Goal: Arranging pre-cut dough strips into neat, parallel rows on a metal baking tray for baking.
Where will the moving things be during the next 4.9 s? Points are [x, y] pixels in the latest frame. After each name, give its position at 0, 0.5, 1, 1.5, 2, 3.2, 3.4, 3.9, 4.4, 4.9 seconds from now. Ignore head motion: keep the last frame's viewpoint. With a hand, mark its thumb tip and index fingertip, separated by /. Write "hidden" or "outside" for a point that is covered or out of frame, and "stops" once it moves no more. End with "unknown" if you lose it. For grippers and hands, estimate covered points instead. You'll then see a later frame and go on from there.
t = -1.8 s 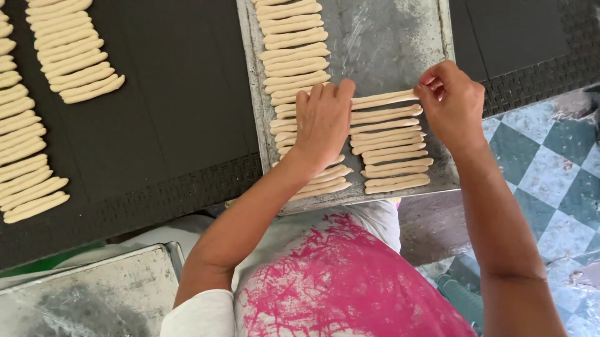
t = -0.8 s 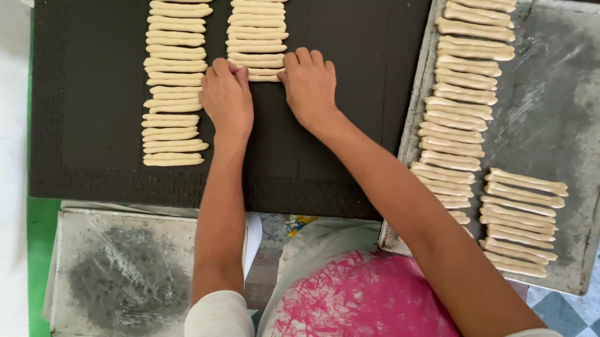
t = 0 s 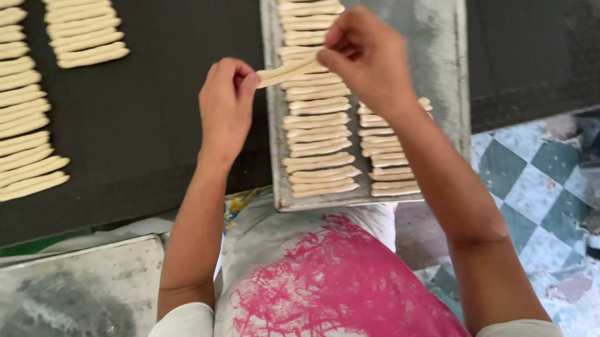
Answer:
pair of dough strips: [289, 71] [399, 93] [391, 93] stops
pair of dough strips: [93, 55] [93, 55] [93, 55] [93, 55] [98, 51] [385, 83] [397, 84] stops
pair of dough strips: [87, 41] [87, 41] [87, 41] [87, 41] [87, 41] [87, 41] [87, 41] [88, 45] [221, 28] [392, 69]
left hand: [253, 77]/[249, 80] [342, 91]/[356, 92] [341, 91]/[349, 88] [63, 63]/[48, 64] [71, 59]/[64, 64] [331, 75]/[341, 69] [204, 48]/[205, 28] [63, 46]/[52, 49] [182, 30]/[183, 25] [343, 66]/[354, 63]
right hand: [319, 56]/[334, 47] [435, 83]/[439, 84] [426, 77]/[425, 78] [138, 55]/[147, 54] [139, 39]/[144, 39] [421, 67]/[421, 63] [295, 49]/[293, 50] [113, 36]/[121, 31] [256, 16]/[267, 13] [426, 61]/[432, 59]

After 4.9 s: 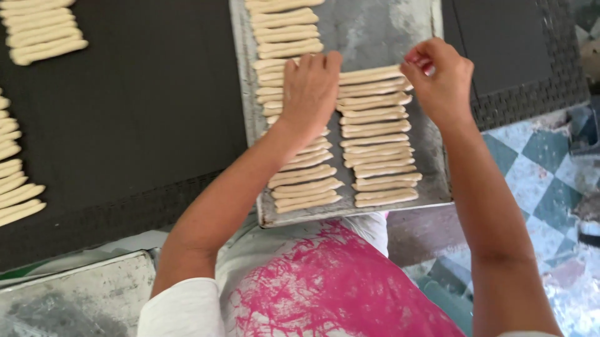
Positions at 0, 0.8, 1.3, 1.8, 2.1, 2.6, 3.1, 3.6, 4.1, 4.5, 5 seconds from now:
pair of dough strips: [49, 51] [49, 51] [45, 50] [213, 26] [359, 50] [370, 63] stops
pair of dough strips: [44, 37] [44, 37] [44, 37] [44, 37] [44, 37] [44, 37] [44, 37] [51, 36] [73, 23] [211, 18] [365, 51]
left hand: [321, 73]/[331, 71] [49, 52]/[40, 41] [13, 53]/[8, 57] [171, 26]/[168, 24] [306, 52]/[314, 45] [324, 61]/[332, 60] [158, 41]/[161, 20] [25, 34]/[14, 40] [45, 23]/[40, 28] [206, 26]/[215, 31] [327, 44]/[324, 48]
right hand: [405, 65]/[410, 63] [171, 61]/[176, 61] [87, 40]/[91, 42] [259, 17]/[261, 4] [399, 39]/[399, 39] [406, 58]/[404, 56] [235, 42]/[236, 43] [80, 23]/[93, 18] [116, 13]/[122, 12] outside [404, 40]/[408, 40]

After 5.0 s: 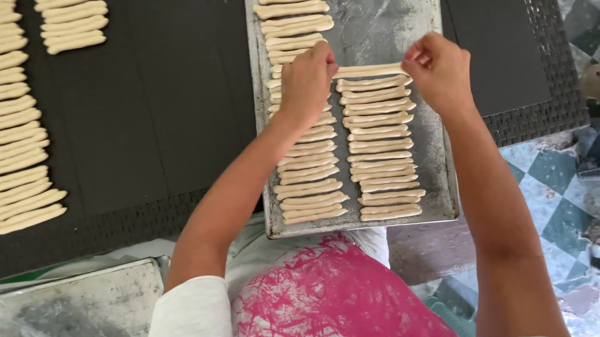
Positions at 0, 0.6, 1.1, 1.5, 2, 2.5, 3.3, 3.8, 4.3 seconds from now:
pair of dough strips: [76, 42] [76, 42] [76, 42] [75, 39] [80, 42] [307, 38] [374, 59] [374, 65] [374, 65]
pair of dough strips: [74, 28] [74, 28] [74, 28] [74, 28] [74, 28] [74, 28] [74, 28] [74, 28] [85, 33]
left hand: [334, 63]/[331, 67] [335, 64]/[339, 60] [227, 42]/[228, 23] [60, 41]/[43, 43] [70, 49]/[60, 47] [276, 28]/[273, 27] [331, 57]/[339, 50] [132, 30]/[132, 27] [42, 34]/[52, 41]
right hand: [405, 61]/[409, 61] [405, 65]/[408, 63] [291, 32]/[293, 33] [98, 36]/[114, 32] [107, 36]/[104, 27] [336, 29]/[341, 25] [406, 51]/[411, 49] [218, 34]/[218, 33] [132, 23]/[131, 21]

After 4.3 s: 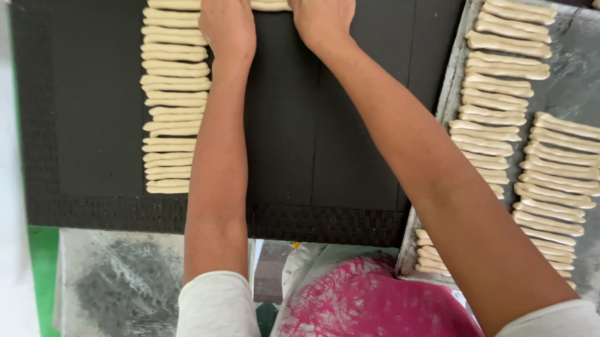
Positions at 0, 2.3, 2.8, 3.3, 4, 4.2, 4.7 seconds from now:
pair of dough strips: [271, 5] [584, 116] stops
pair of dough strips: hidden hidden [381, 12] outside [584, 99] stops

